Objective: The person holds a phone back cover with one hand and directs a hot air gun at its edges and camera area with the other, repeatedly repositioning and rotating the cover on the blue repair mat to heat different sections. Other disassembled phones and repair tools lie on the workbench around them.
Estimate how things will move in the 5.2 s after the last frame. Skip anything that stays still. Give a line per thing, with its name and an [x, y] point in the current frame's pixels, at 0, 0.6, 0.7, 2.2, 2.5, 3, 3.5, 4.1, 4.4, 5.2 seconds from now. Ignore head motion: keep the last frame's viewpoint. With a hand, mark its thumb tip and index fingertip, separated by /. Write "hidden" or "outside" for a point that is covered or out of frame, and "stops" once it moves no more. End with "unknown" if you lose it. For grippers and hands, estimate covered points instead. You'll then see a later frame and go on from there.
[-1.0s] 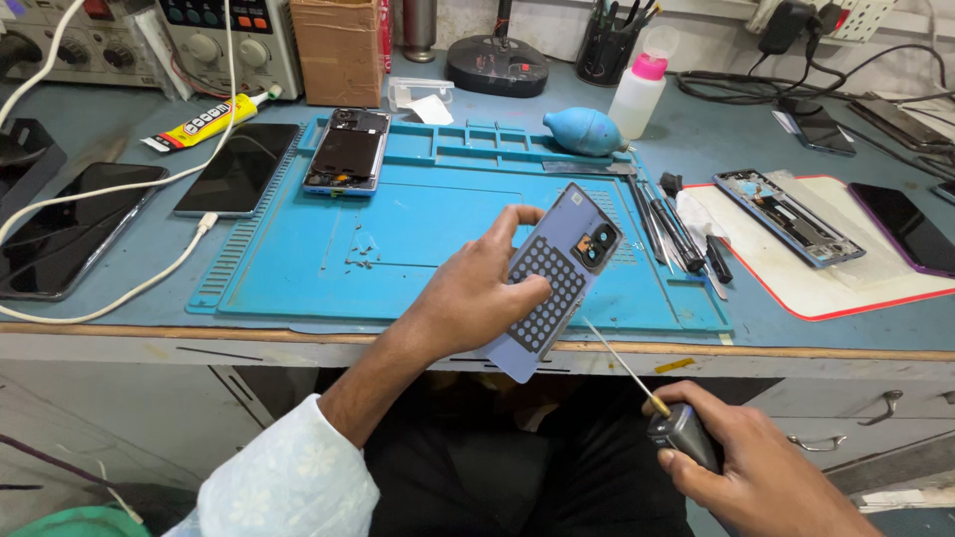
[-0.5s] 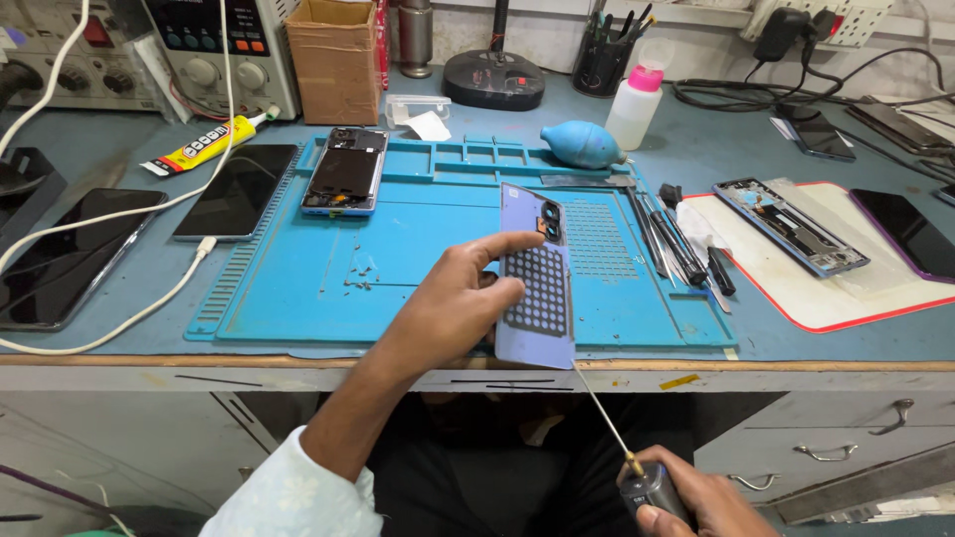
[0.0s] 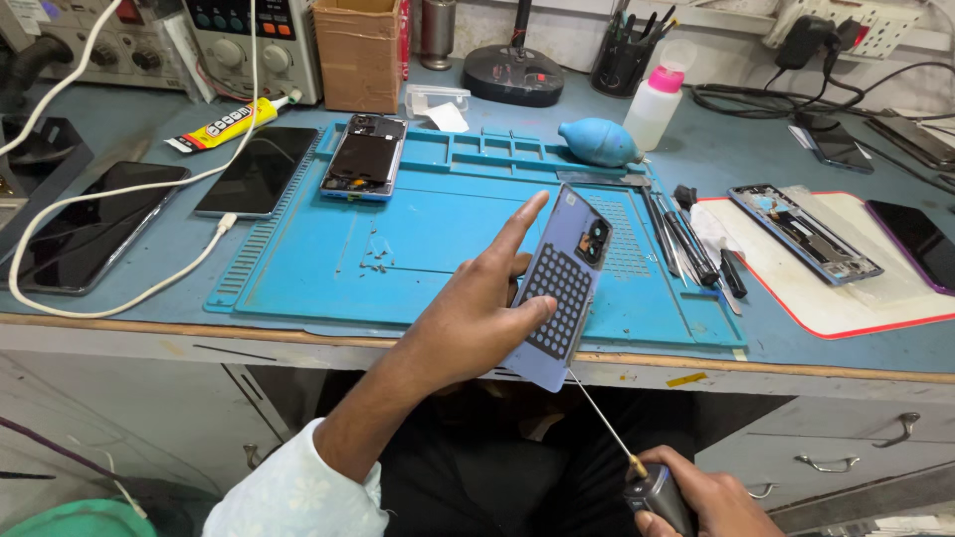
lavender phone back cover: [558, 289] [577, 309] [577, 309] [599, 303] [598, 302] [590, 304] stops
black handheld tool with thin metal rod: [652, 492] [665, 487] [665, 488] [773, 377] [769, 372] [741, 377] [725, 379] [723, 381] [723, 377] [737, 372]
left hand: [545, 306]/[536, 198] [563, 308]/[583, 248] [560, 309]/[581, 250] [588, 289]/[593, 259] [586, 285]/[589, 260] [579, 287]/[582, 265] stops
right hand: [632, 508]/[638, 458] [656, 511]/[652, 465] [656, 510]/[654, 466] [778, 412]/[745, 347] [774, 402]/[737, 344] [742, 408]/[716, 349] [721, 410]/[699, 349] [720, 410]/[693, 350] [723, 406]/[695, 347] [734, 402]/[702, 347]

